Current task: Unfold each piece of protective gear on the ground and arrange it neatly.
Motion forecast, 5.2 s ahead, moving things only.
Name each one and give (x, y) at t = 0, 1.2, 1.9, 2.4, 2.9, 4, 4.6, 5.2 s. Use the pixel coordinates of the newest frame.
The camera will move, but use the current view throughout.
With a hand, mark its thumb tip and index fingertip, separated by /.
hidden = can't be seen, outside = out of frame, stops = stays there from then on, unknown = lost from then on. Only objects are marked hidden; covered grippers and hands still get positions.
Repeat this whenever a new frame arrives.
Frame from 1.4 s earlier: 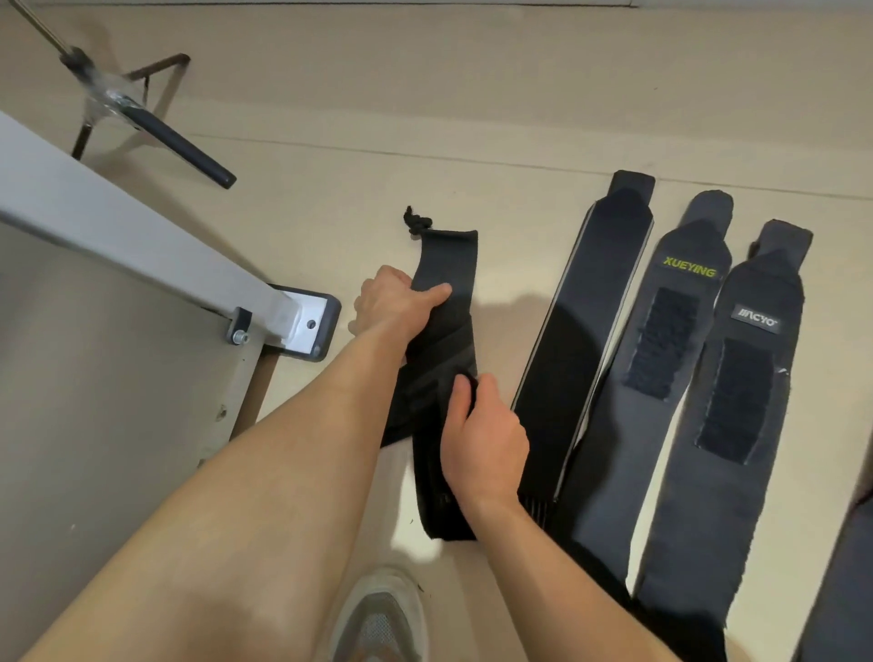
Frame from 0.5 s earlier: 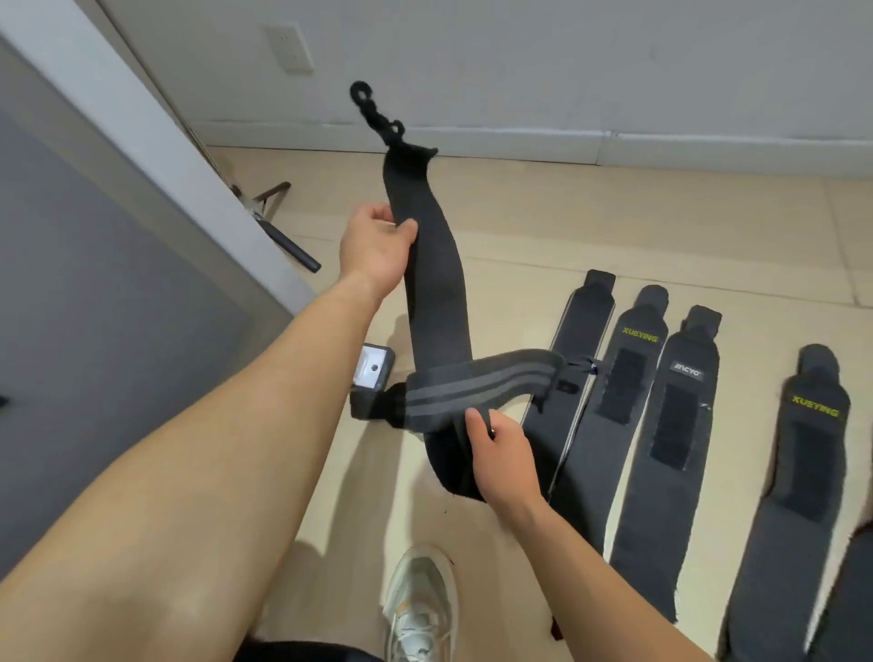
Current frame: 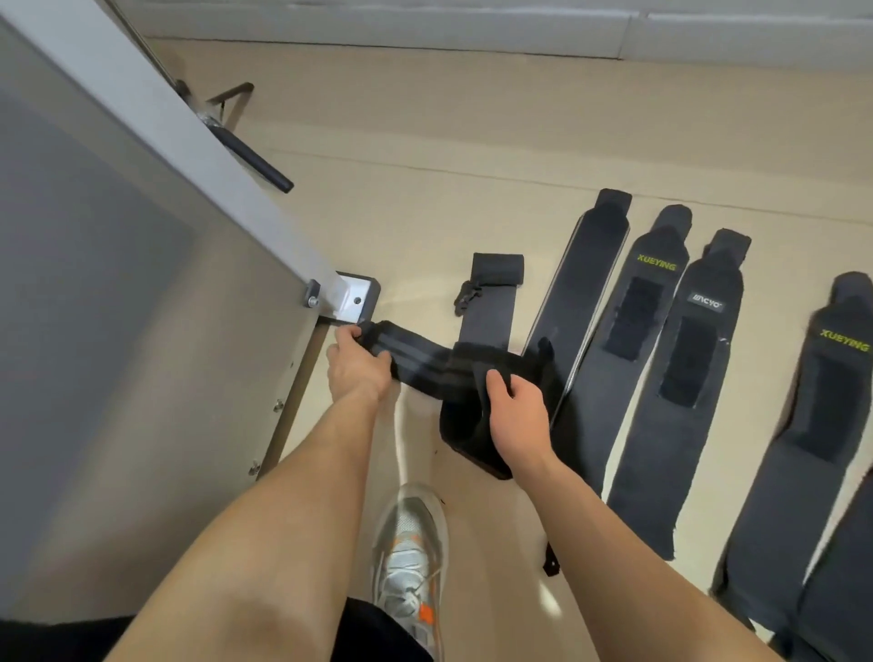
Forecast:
black wrist wraps with grey stripes: (464, 379) (469, 379) (518, 375) (528, 381) (538, 343) (576, 299) (551, 220) hidden
left hand: (386, 351)/(361, 333) (376, 330)/(400, 302) (382, 117)/(359, 104) outside outside outside unknown
right hand: (493, 370)/(481, 397) (495, 355)/(508, 377) (516, 243)/(498, 252) (504, 60)/(599, 6) outside outside unknown

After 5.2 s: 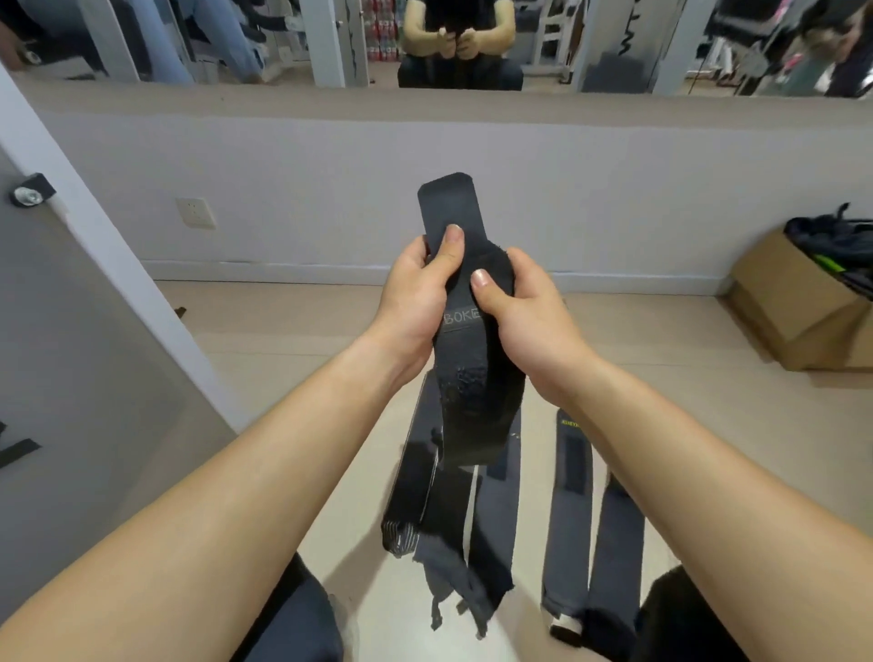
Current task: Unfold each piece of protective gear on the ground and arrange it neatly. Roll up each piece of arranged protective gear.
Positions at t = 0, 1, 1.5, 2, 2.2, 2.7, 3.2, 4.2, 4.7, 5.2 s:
black wrist wraps with grey stripes: (475, 348) (502, 359) (569, 370) (531, 359) (505, 365) (542, 358) (537, 380) (530, 375) (560, 397) (558, 390)
left hand: (456, 234)/(469, 248) (447, 283)/(465, 301) (551, 406)/(549, 404) (533, 313)/(549, 326) (522, 311)/(538, 320) (475, 308)/(480, 322) (522, 269)/(532, 274) (508, 288)/(535, 296) (535, 302)/(506, 232) (532, 309)/(504, 310)
right hand: (476, 269)/(465, 263) (528, 392)/(516, 385) (610, 325)/(608, 315) (570, 346)/(561, 375) (560, 333)/(540, 290) (563, 300)/(551, 298) (572, 299)/(593, 289) (570, 289)/(578, 278) (571, 302)/(581, 289) (568, 307)/(563, 285)

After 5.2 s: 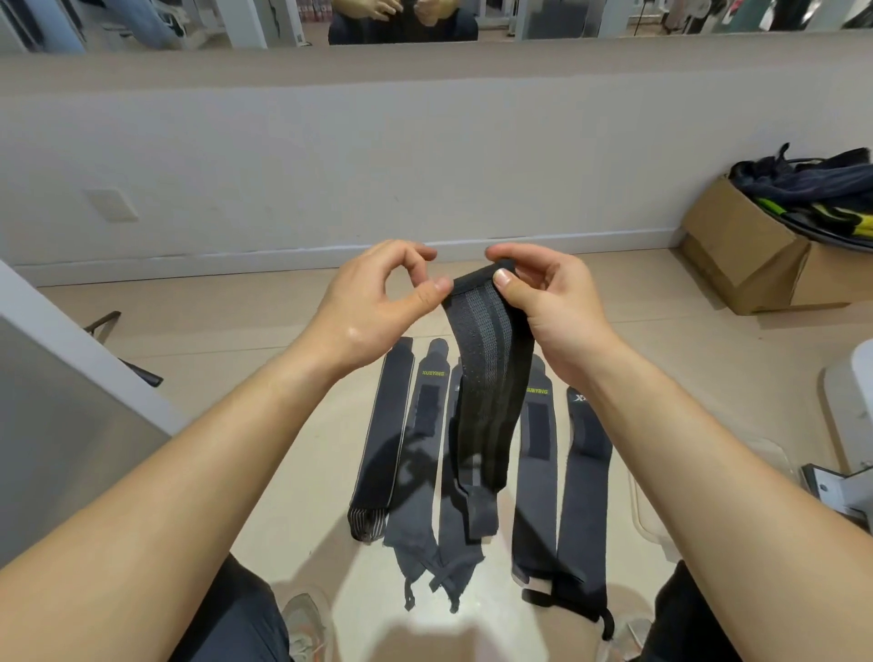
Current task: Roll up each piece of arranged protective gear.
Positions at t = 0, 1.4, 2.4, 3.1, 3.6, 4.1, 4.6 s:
black wrist wraps with grey stripes: (488, 369) (497, 399) (477, 404) (472, 405) (451, 385) (475, 407) (437, 386)
left hand: (449, 285)/(423, 288) (442, 333)/(415, 326) (451, 338)/(453, 313) (453, 296)/(444, 285) (456, 291)/(453, 290) (450, 315)/(444, 305) (445, 302)/(458, 296)
right hand: (495, 278)/(486, 255) (471, 320)/(467, 308) (471, 319)/(462, 310) (464, 308)/(456, 302) (467, 291)/(464, 294) (464, 303)/(468, 300) (457, 304)/(461, 298)

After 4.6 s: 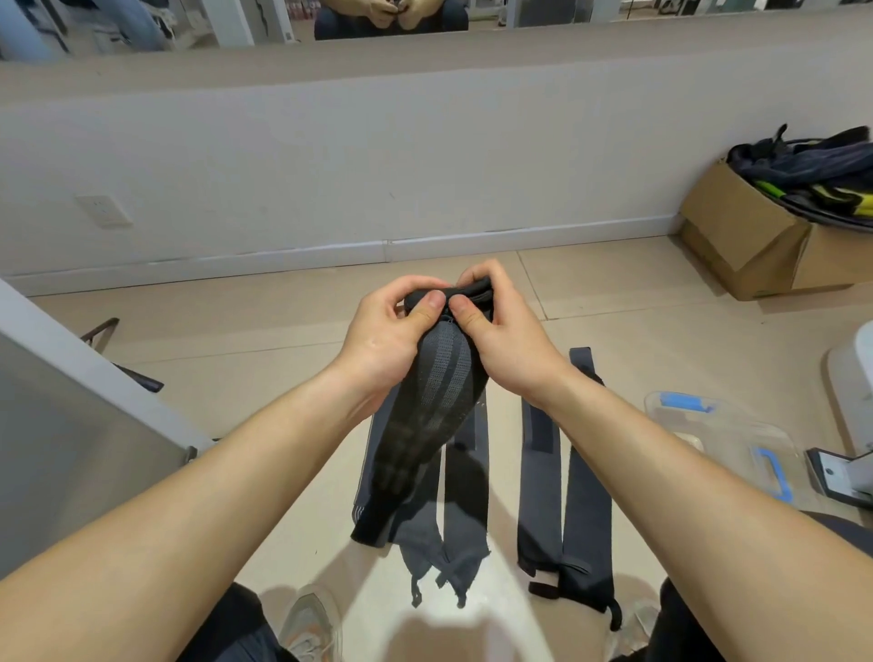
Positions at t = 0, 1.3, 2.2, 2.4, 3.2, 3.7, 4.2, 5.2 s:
black wrist wraps with grey stripes: (434, 382) (457, 406) (450, 401) (446, 410) (466, 406) (453, 387) (468, 393) (451, 387)
left hand: (439, 297)/(451, 291) (453, 317)/(443, 306) (463, 297)/(446, 302) (448, 277)/(456, 311) (438, 295)/(435, 315) (451, 277)/(459, 313) (456, 311)/(447, 301) (452, 285)/(469, 312)
right hand: (451, 299)/(455, 292) (456, 300)/(455, 306) (461, 287)/(453, 304) (456, 292)/(458, 303) (446, 301)/(449, 316) (462, 290)/(459, 306) (467, 274)/(450, 302) (464, 296)/(465, 308)

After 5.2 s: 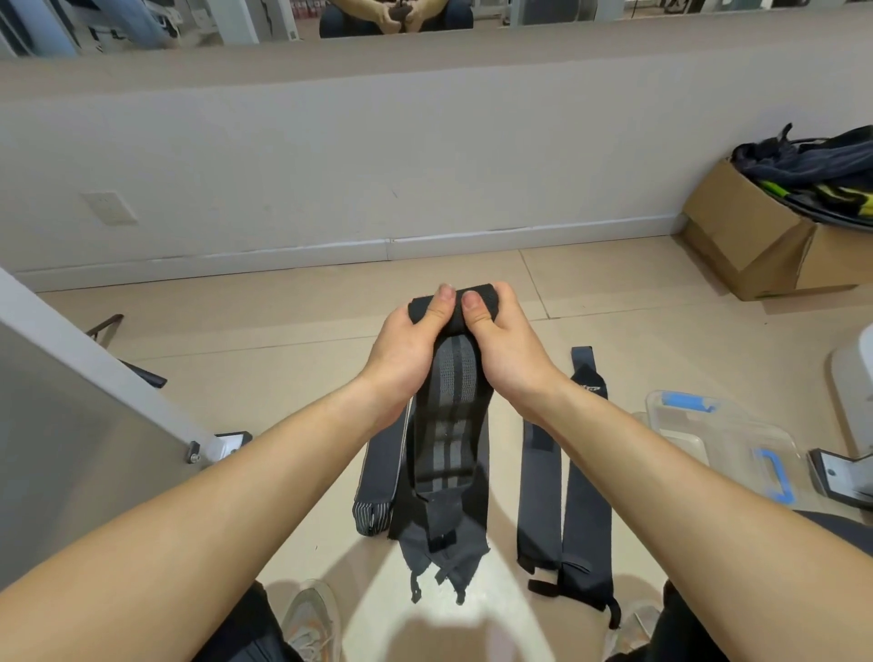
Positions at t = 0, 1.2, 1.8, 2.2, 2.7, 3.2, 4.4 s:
black wrist wraps with grey stripes: (450, 382) (453, 382) (454, 378) (461, 379) (468, 371) (459, 378) (437, 343)
left hand: (452, 281)/(469, 308) (444, 274)/(456, 292) (456, 275)/(452, 287) (449, 265)/(456, 296) (465, 278)/(469, 296) (459, 300)/(447, 293) (422, 275)/(394, 260)
right hand: (465, 292)/(466, 304) (456, 289)/(458, 282) (461, 284)/(460, 281) (457, 288)/(453, 297) (464, 269)/(454, 291) (475, 261)/(457, 284) (436, 329)/(435, 337)

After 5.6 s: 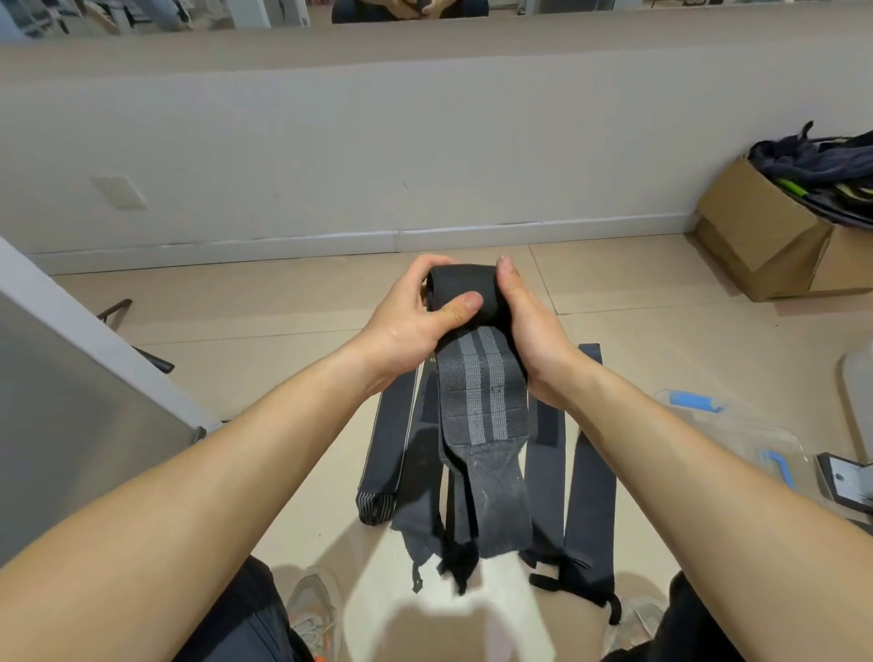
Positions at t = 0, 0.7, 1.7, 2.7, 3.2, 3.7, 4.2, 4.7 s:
black wrist wraps with grey stripes: (476, 355) (452, 317) (475, 347) (481, 323) (464, 319) (438, 285) (452, 297) (478, 313)
left hand: (473, 299)/(462, 277) (448, 273)/(431, 264) (478, 298)/(465, 287) (495, 330)/(474, 286) (466, 287)/(463, 284) (445, 271)/(428, 250) (463, 295)/(448, 265) (468, 311)/(479, 278)
right hand: (488, 258)/(461, 280) (453, 319)/(450, 323) (474, 279)/(463, 316) (487, 270)/(467, 302) (463, 290)/(469, 298) (467, 312)/(464, 331) (478, 296)/(475, 322) (498, 291)/(507, 305)

